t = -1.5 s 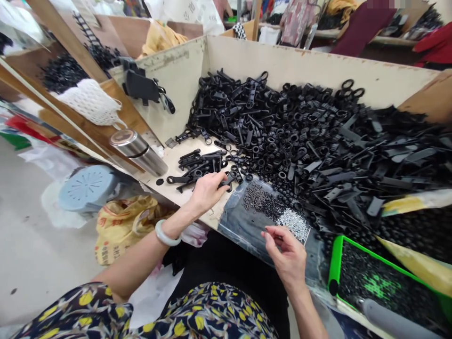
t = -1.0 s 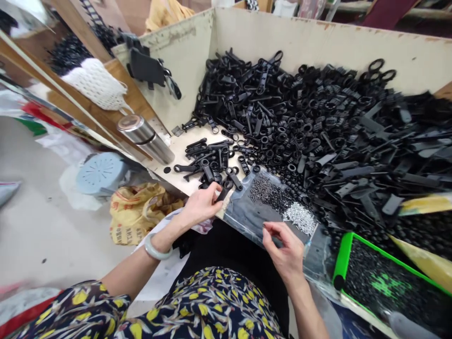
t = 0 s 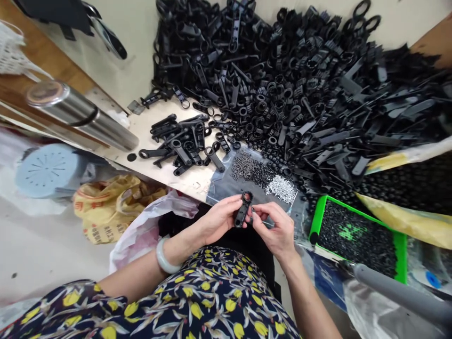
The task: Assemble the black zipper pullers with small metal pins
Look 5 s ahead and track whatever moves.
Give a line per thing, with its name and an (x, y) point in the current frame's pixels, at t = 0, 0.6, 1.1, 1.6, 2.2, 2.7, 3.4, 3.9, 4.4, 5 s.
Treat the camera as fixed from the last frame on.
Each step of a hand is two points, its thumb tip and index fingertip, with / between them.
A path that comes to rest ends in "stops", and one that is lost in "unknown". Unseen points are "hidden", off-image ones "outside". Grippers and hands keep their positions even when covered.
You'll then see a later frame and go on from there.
left hand: (248, 201)/(253, 201) (247, 202)/(250, 200) (251, 209)/(251, 202) (250, 216)/(248, 211) (248, 216)/(246, 214) (244, 216)/(244, 213) (243, 218)/(243, 217) (248, 209)/(250, 199) (248, 210)/(247, 202) (246, 212)/(247, 202)
right hand: (255, 213)/(252, 210) (250, 213)/(246, 208) (257, 213)/(253, 208) (257, 215)/(252, 212) (251, 211)/(247, 209) (249, 214)/(245, 211) (250, 216)/(246, 214) (250, 212)/(247, 208) (249, 212)/(243, 206) (249, 212)/(244, 209)

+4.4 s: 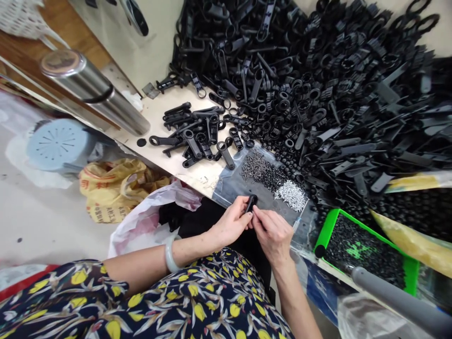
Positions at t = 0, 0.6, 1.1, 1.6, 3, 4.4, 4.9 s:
left hand: (257, 214)/(255, 204) (253, 215)/(255, 204) (252, 216)/(256, 206) (252, 217)/(256, 206) (248, 220)/(254, 204) stops
right hand: (256, 215)/(251, 208) (257, 215)/(251, 211) (257, 215)/(253, 211) (256, 214)/(254, 212) (254, 212)/(253, 211) (254, 209)/(256, 211) (255, 205)/(253, 211)

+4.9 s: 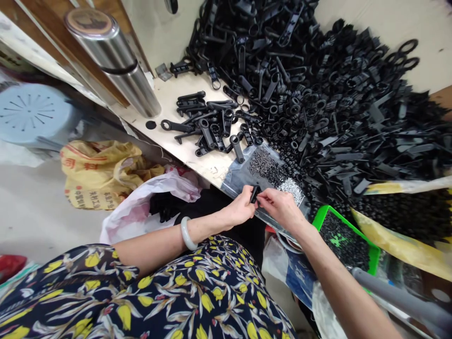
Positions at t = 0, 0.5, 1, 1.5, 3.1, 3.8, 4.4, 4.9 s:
right hand: (260, 197)/(258, 202) (259, 199)/(256, 200) (259, 199)/(256, 200) (260, 198)/(257, 201) (254, 198)/(255, 193) (255, 204)/(253, 203) (259, 196)/(256, 201) (274, 199)/(270, 197)

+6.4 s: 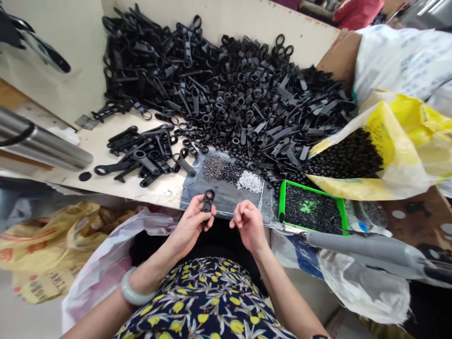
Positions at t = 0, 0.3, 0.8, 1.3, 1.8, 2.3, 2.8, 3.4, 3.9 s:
black plastic zipper puller with ring end: (207, 204) (207, 202) (207, 201) (210, 198) (211, 198) (213, 199) stops
thin metal rod: (261, 195) (261, 195) (263, 195) (232, 189) (236, 217) (223, 201) (222, 205) stops
left hand: (214, 214)/(211, 198) (215, 211)/(211, 196) (213, 206)/(213, 197) (217, 202)/(217, 194) (217, 202)/(217, 194) (219, 205)/(220, 198) stops
right hand: (241, 210)/(242, 215) (260, 201)/(259, 201) (261, 204)/(267, 188) (236, 196)/(234, 198) (247, 214)/(243, 212) (230, 209)/(223, 207) (225, 206)/(221, 207) stops

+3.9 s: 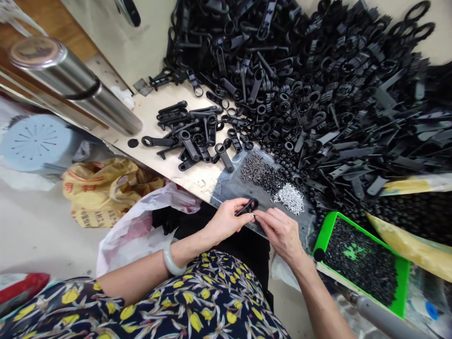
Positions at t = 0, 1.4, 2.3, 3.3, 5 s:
thin metal rod: (254, 215) hidden hidden hidden (242, 245)
right hand: (259, 219)/(253, 214) (262, 220)/(253, 212) (264, 222)/(253, 211) (260, 220)/(259, 220) (249, 234)/(240, 227)

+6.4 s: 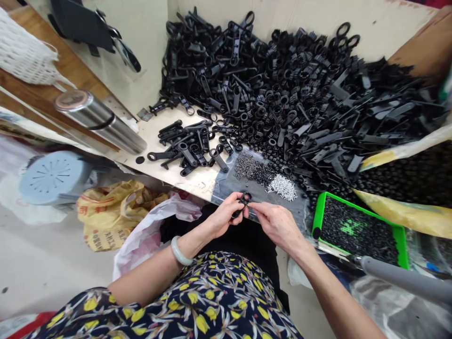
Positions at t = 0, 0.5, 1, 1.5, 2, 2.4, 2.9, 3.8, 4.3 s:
black plastic zipper puller with ring end: (242, 203) (244, 202) (246, 202) (246, 202) (245, 188) (241, 175) (240, 178) (246, 185) (250, 189)
thin metal rod: (249, 204) (251, 204) (252, 205) (251, 207) (250, 193) (251, 185) (250, 181) (274, 201) hidden
left hand: (247, 204)/(248, 200) (251, 208)/(251, 199) (251, 209)/(251, 199) (248, 209)/(251, 199) (244, 196)/(249, 185) (239, 181)/(244, 171) (246, 180)/(243, 174) (234, 181)/(246, 173) (257, 194)/(253, 185)
right hand: (256, 210)/(247, 211) (258, 210)/(249, 208) (259, 209)/(251, 210) (260, 208)/(252, 208) (258, 201)/(250, 198) (258, 192)/(251, 186) (261, 191)/(252, 184) (283, 209)/(276, 196) (261, 188)/(257, 177)

